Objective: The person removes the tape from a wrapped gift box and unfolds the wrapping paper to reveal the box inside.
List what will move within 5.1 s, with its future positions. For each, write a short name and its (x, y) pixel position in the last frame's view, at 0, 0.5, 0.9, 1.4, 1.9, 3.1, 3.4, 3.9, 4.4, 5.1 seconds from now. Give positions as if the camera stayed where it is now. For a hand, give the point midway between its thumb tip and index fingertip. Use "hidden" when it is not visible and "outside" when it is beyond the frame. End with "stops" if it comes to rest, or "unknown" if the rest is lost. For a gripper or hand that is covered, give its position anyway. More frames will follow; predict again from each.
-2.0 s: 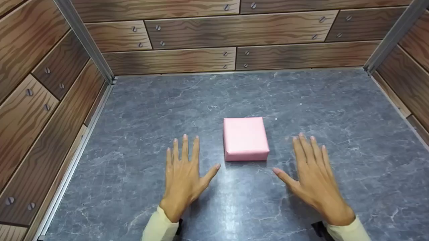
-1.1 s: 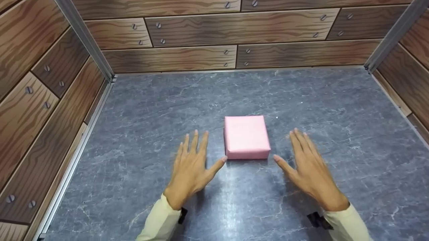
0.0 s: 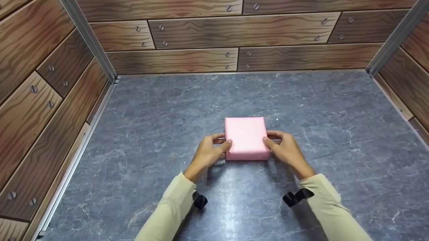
pink wrapped gift box: (247, 138) (247, 138) (245, 134) (244, 133) (243, 133) (247, 138) (244, 141) (243, 144) (242, 148) (243, 149)
left hand: (235, 140) (236, 142) (234, 141) (235, 138) (230, 135) (228, 135) (229, 141) (229, 149) (229, 155) (229, 148)
right hand: (269, 138) (269, 139) (269, 138) (269, 138) (273, 131) (274, 130) (271, 137) (268, 148) (268, 154) (270, 149)

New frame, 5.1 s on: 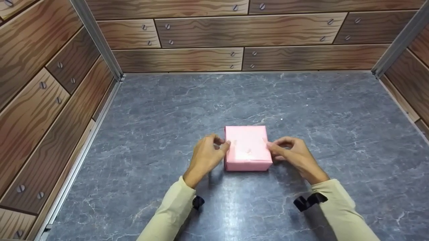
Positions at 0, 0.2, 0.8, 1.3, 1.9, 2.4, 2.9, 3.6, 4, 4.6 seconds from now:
left hand: (234, 146) (241, 143) (255, 148) stops
right hand: (274, 148) (274, 144) (267, 141) (267, 141) (272, 140) (276, 141) (278, 141) (280, 141) stops

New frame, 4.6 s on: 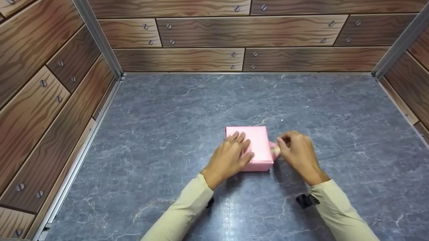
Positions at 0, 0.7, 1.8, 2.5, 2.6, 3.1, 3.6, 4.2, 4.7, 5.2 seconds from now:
right hand: (283, 143) (263, 161) (268, 155) (265, 155) (265, 155) (267, 153) (268, 151) (269, 149) (266, 145) (264, 146)

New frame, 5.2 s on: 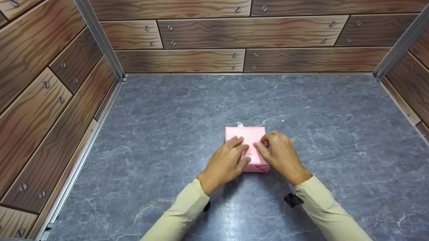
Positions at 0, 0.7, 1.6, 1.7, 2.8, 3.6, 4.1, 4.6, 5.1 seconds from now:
right hand: (264, 147) (269, 146) (279, 145) (282, 146) (286, 146) (285, 148) (285, 146) (275, 147) (264, 162)

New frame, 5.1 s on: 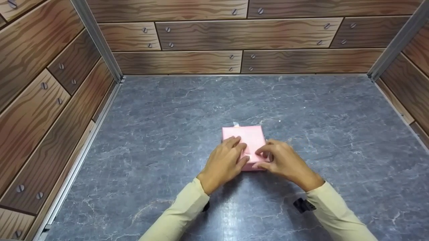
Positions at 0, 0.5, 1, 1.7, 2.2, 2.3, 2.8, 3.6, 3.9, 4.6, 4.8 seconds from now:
right hand: (261, 161) (262, 161) (265, 160) (265, 155) (265, 153) (265, 153) (265, 152) (266, 148) (267, 147) stops

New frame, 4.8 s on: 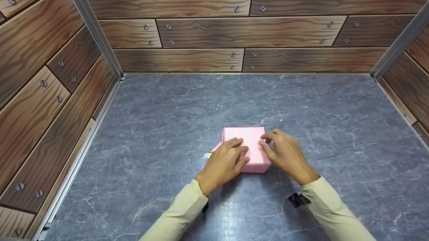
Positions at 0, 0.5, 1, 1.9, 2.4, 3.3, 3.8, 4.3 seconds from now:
left hand: (253, 156) (253, 156) (252, 156) (252, 156) (253, 156) (237, 161) (233, 158) (231, 162)
right hand: (266, 144) (265, 147) (273, 147) (285, 147) (285, 146) (273, 161) (269, 162) (271, 164)

